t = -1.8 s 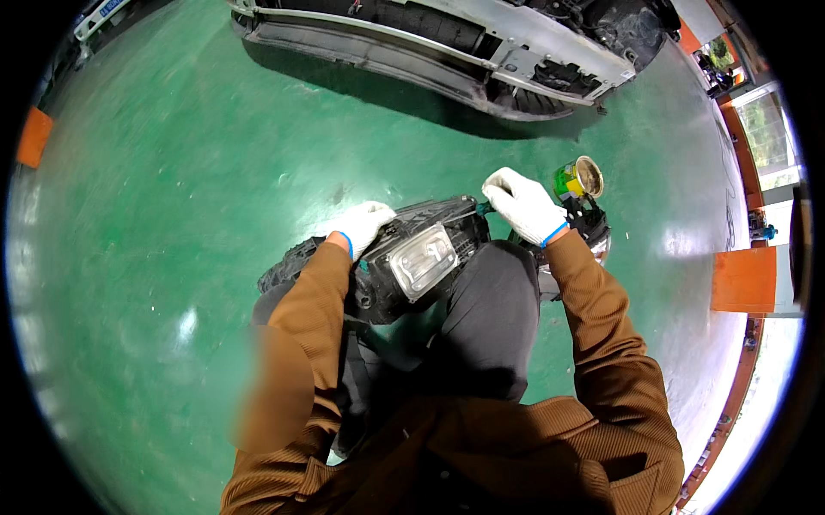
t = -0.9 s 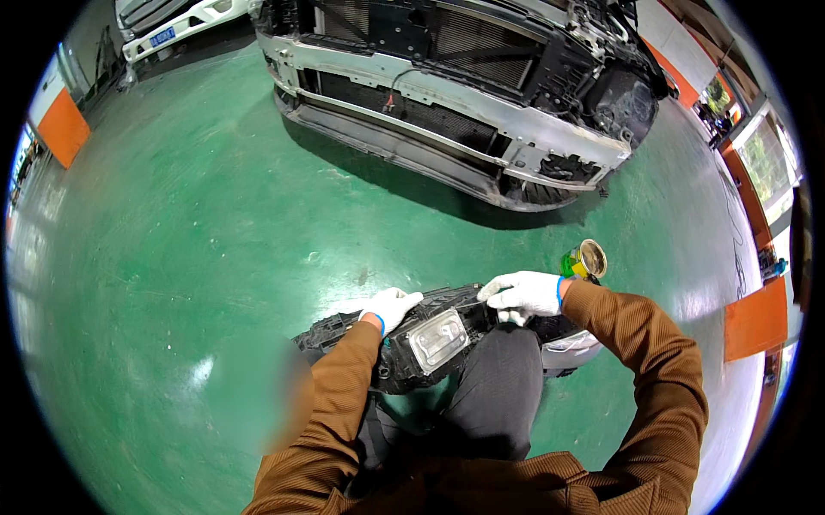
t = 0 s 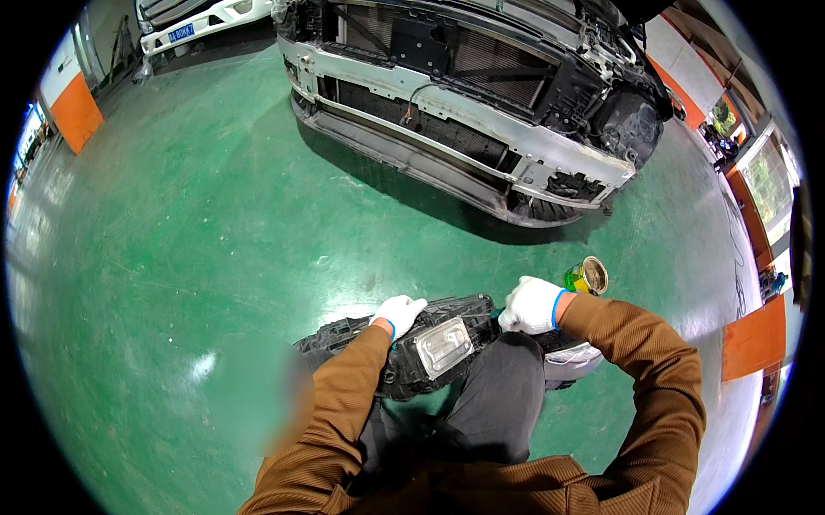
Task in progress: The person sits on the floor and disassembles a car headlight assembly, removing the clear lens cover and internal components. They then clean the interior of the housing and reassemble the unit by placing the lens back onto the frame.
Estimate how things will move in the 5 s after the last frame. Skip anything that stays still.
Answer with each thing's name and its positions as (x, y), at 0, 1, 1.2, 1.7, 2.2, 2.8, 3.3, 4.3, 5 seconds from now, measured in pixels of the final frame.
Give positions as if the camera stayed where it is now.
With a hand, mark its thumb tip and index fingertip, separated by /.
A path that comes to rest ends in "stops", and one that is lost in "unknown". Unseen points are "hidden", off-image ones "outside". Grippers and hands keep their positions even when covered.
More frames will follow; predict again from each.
left hand: (427, 300)/(411, 307) (425, 302)/(410, 309) (425, 302)/(410, 308) (426, 303)/(408, 307) (423, 304)/(405, 308) (401, 301)/(396, 309) (406, 302)/(402, 309) (415, 304)/(409, 311) (416, 303)/(410, 312)
right hand: (520, 322)/(515, 326) (493, 301)/(492, 301) (502, 316)/(498, 307) (508, 315)/(499, 313) (502, 317)/(494, 313) (489, 289)/(488, 285) (492, 287)/(494, 288) (507, 294)/(512, 294) (506, 301)/(505, 295)

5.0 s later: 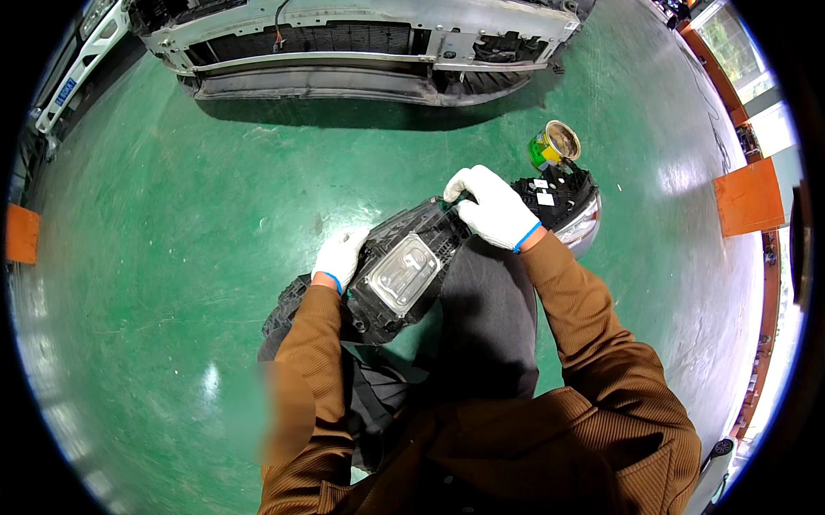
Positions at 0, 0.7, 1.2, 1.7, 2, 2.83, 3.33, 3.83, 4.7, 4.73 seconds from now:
green-handled screwdriver: (454, 207) (453, 206) (452, 209) (448, 210) (455, 206) (455, 206) (473, 192) (461, 260) (481, 237) (481, 237)
left hand: (363, 230)/(363, 240) (366, 232)/(362, 239) (363, 230)/(363, 239) (357, 224)/(356, 238) (357, 225)/(356, 234) (359, 225)/(359, 235) (360, 225)/(359, 235) (326, 213)/(355, 236) (373, 235)/(372, 238) (372, 235)/(371, 239)
right hand: (456, 200)/(455, 193) (457, 185)/(468, 185) (460, 190)/(468, 189) (462, 200)/(460, 190) (468, 203)/(463, 185) (462, 190)/(458, 173) (472, 169)/(465, 156) (407, 218)/(414, 213) (504, 203)/(503, 186) (503, 203)/(501, 187)

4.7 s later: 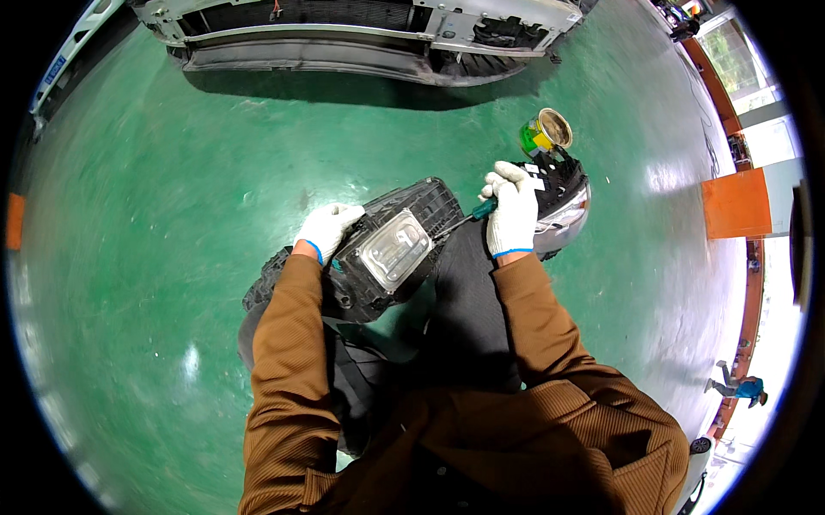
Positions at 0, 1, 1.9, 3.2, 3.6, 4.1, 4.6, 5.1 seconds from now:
green-handled screwdriver: (473, 215) (463, 217) (443, 206) (443, 209) (443, 200) (449, 206) stops
left hand: (361, 210)/(359, 213) (363, 214)/(358, 215) (343, 209)/(342, 211) (346, 206)/(343, 208) (351, 208)/(347, 208) stops
right hand: (497, 182)/(496, 166) (478, 185)/(474, 174) (462, 150)/(452, 150) (454, 157)/(447, 163) (461, 149)/(454, 148) (460, 148)/(452, 150) (477, 147)/(467, 152) (472, 139)/(457, 152)

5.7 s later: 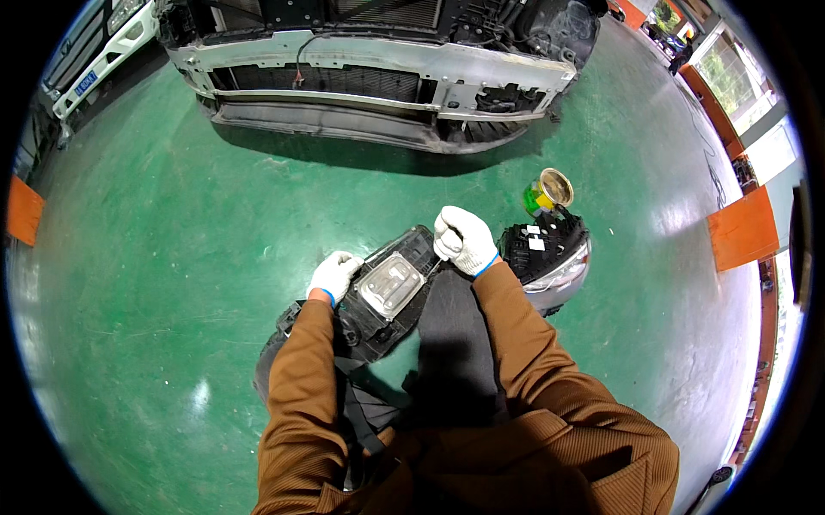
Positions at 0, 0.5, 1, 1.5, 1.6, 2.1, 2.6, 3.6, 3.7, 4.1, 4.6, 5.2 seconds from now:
green-handled screwdriver: (437, 263) (441, 258) (449, 250) (451, 248) (448, 248) (450, 247) (451, 246) (447, 252) (447, 253) (447, 252) (450, 250) (449, 246)
right hand: (452, 205)/(444, 220) (442, 210)/(439, 216) (442, 232)/(454, 237) (448, 235)/(454, 239) (444, 238)/(451, 240) (448, 235)/(453, 238) (447, 232)/(459, 235) (448, 243)/(455, 238) (449, 250)/(448, 241) (451, 247)/(454, 239) (454, 243)/(454, 238) (453, 237)/(450, 230)

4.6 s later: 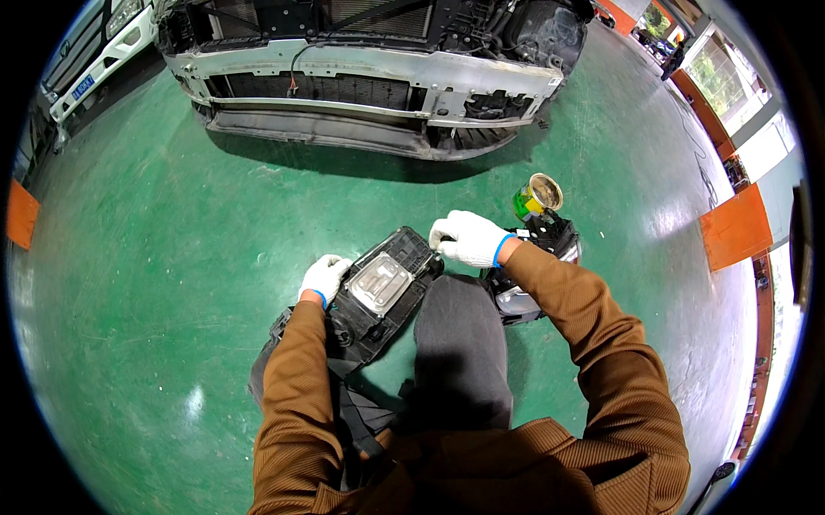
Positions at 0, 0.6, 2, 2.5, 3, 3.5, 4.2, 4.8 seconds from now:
green-handled screwdriver: (434, 254) (434, 250) (435, 248) (435, 249) (432, 248) (452, 234) (423, 278) (399, 313)
right hand: (439, 247)/(438, 242) (437, 240)/(434, 234) (435, 234)/(430, 225) (444, 234)/(432, 220) (439, 230)/(431, 215) (447, 211)/(441, 196) (412, 265)/(412, 265) (351, 271)/(356, 266)

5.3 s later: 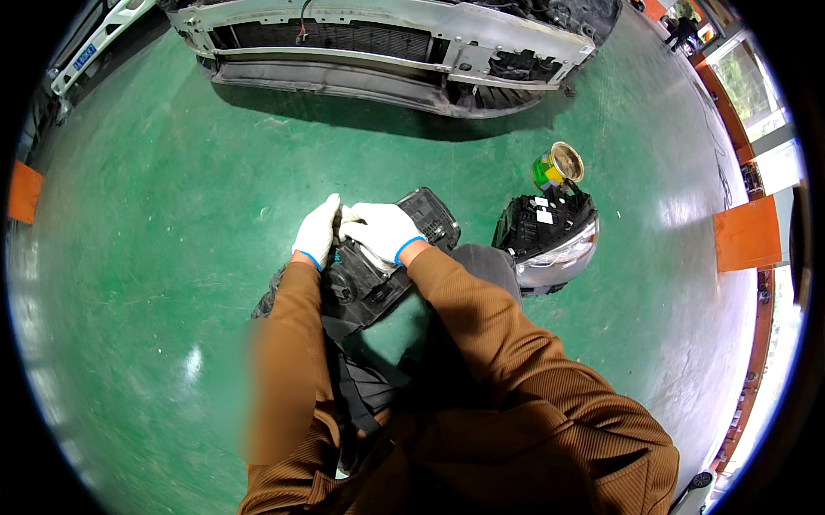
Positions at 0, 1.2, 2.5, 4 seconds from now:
left hand: (335, 196)/(348, 213) (372, 216)/(371, 223) (382, 227)/(378, 237) (387, 216)/(378, 226)
right hand: (345, 228)/(350, 224) (387, 213)/(379, 208) (417, 284)/(389, 235) (416, 284)/(398, 230)

